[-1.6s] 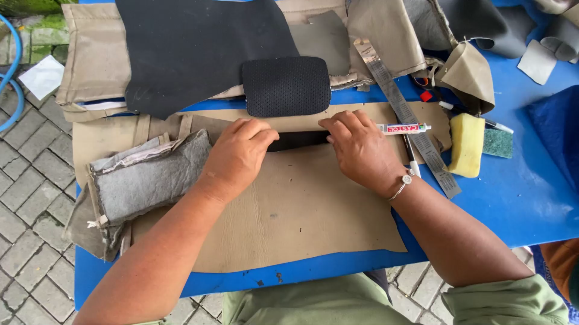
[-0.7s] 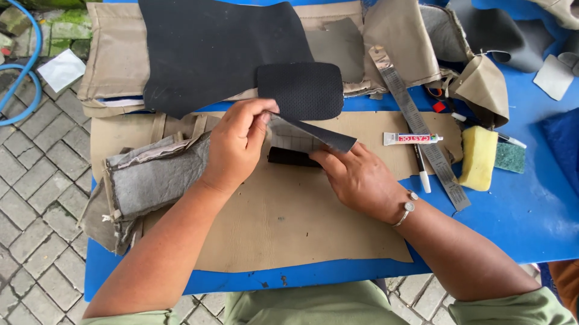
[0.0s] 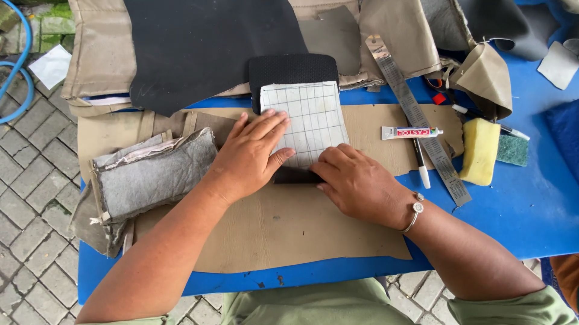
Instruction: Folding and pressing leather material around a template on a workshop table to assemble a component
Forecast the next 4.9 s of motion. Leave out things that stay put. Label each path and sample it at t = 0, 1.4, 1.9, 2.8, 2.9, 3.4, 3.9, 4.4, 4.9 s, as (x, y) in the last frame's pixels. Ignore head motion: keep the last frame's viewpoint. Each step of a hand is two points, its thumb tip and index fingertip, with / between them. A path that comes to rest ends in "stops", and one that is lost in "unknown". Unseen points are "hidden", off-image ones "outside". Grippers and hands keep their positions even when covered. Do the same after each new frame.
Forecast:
black leather piece with white grid backing: (303, 129) (300, 117) (299, 115) (300, 113) (300, 112) (298, 109) (299, 109) (299, 108) (299, 105)
left hand: (293, 154)/(288, 123) (278, 184)/(272, 186) (276, 180)/(274, 178) (275, 175)/(271, 181) (273, 175)/(270, 180) (275, 165)/(276, 167) (278, 171)/(270, 178) (275, 161)/(268, 168) (277, 155)/(276, 153)
right hand: (319, 185)/(316, 171) (319, 183)/(319, 180) (321, 179)/(324, 176) (321, 179)/(325, 175) (320, 176)/(324, 174) (323, 165)/(323, 156) (320, 164)/(320, 165) (323, 161)/(319, 160) (326, 155)/(323, 154)

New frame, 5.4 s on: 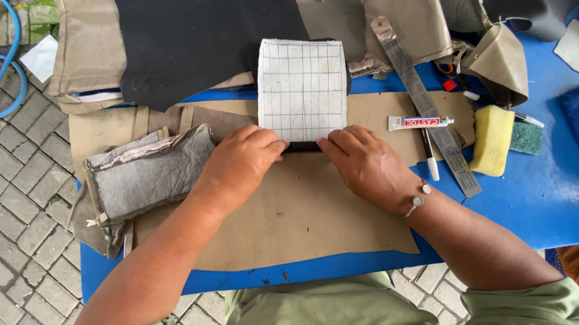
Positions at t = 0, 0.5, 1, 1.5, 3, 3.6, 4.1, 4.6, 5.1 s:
black leather piece with white grid backing: (302, 96) (300, 104) (301, 101) (301, 99) (304, 95) (305, 107) (303, 105) (303, 103) (307, 114)
left hand: (278, 154)/(279, 149) (277, 158)/(276, 159) (277, 151)/(275, 151) (271, 150)/(270, 153) (274, 138)/(274, 135) (275, 146)/(275, 151) (280, 136)/(275, 136) (276, 137)/(276, 138) (279, 139)/(275, 142)
right hand: (332, 151)/(327, 146) (334, 155)/(328, 157) (333, 150)/(330, 150) (335, 147)/(330, 146) (336, 129)/(330, 125) (339, 140)/(336, 140) (341, 132)/(335, 128) (335, 129)/(333, 125) (339, 139)/(337, 139)

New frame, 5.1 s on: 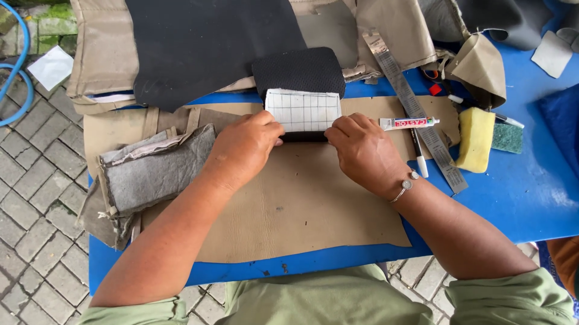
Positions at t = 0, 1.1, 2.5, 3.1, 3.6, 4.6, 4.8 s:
black leather piece with white grid backing: (303, 116) (303, 122) (300, 122) (300, 132) (302, 124) (301, 121) (300, 134)
left hand: (277, 138)/(273, 141) (272, 142)/(274, 144) (275, 137)/(270, 132) (275, 138)/(273, 137) (273, 130)/(271, 127) (276, 130)/(275, 119) (275, 135)/(279, 124)
right hand: (333, 139)/(331, 139) (337, 137)/(328, 135) (333, 129)/(325, 123) (331, 132)/(327, 130) (326, 133)/(327, 120) (330, 126)/(327, 116) (328, 136)/(323, 127)

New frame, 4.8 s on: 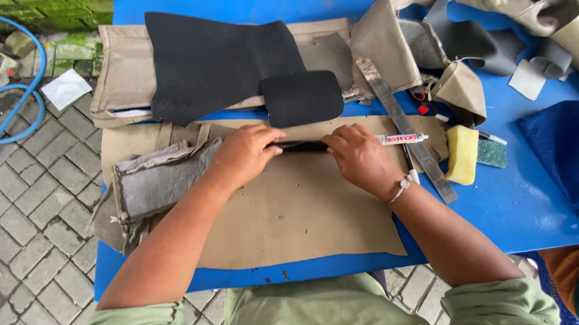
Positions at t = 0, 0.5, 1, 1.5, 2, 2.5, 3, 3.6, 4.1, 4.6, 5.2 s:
black leather piece with white grid backing: (302, 146) (305, 146) (307, 165) stops
left hand: (279, 147)/(283, 137) (284, 143)/(284, 140) (284, 147)/(284, 145) (285, 156)/(281, 157) (285, 146)/(281, 145) (279, 153)/(279, 159) (283, 148)/(282, 147) (281, 151)/(284, 158) (284, 149)/(284, 148) (280, 151)/(281, 159) (280, 147)/(282, 149)
right hand: (328, 148)/(324, 140) (325, 145)/(324, 137) (325, 148)/(325, 141) (327, 155)/(328, 156) (322, 144)/(327, 140) (331, 150)/(331, 153) (322, 145)/(326, 142) (327, 150)/(328, 151) (322, 148)/(325, 142) (325, 154)/(328, 154) (324, 150)/(329, 144)

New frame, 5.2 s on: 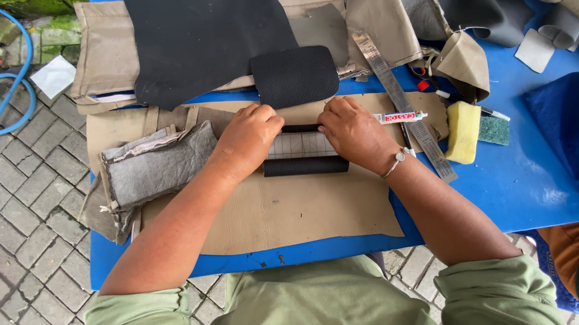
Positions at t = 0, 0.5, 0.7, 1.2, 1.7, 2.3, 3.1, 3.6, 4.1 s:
black leather piece with white grid backing: (303, 150) (303, 154) (304, 153) (303, 149) (303, 153) (302, 154) (304, 163) stops
left hand: (273, 129)/(275, 131) (275, 137)/(274, 144) (277, 136)/(278, 135) (272, 128)/(272, 134) (271, 136)/(272, 142) (278, 135)/(274, 137) (278, 149)/(275, 140) (279, 143)/(274, 145) (273, 143)/(271, 138)
right hand: (319, 130)/(323, 124) (322, 137)/(326, 135) (321, 133)/(320, 124) (320, 129)/(325, 125) (324, 133)/(324, 130) (321, 135)/(324, 129) (321, 140)/(322, 132) (324, 136)/(326, 140) (323, 139)/(323, 133)

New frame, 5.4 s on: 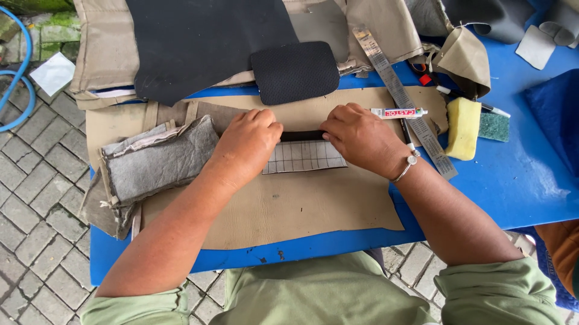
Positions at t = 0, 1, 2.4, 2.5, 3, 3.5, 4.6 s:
black leather piece with white grid backing: (303, 151) (302, 148) (303, 139) (303, 138) (305, 142) (303, 141) (306, 149)
left hand: (277, 139)/(273, 136) (275, 142)/(272, 137) (273, 136)/(276, 132) (270, 134)/(276, 133) (270, 141)/(273, 145) (269, 138)/(272, 138) (281, 152)/(277, 157)
right hand: (322, 134)/(325, 130) (324, 135)/(325, 130) (324, 128)/(329, 127) (323, 127)/(329, 128) (324, 136)/(327, 134) (323, 133)/(328, 128) (321, 147)/(322, 138)

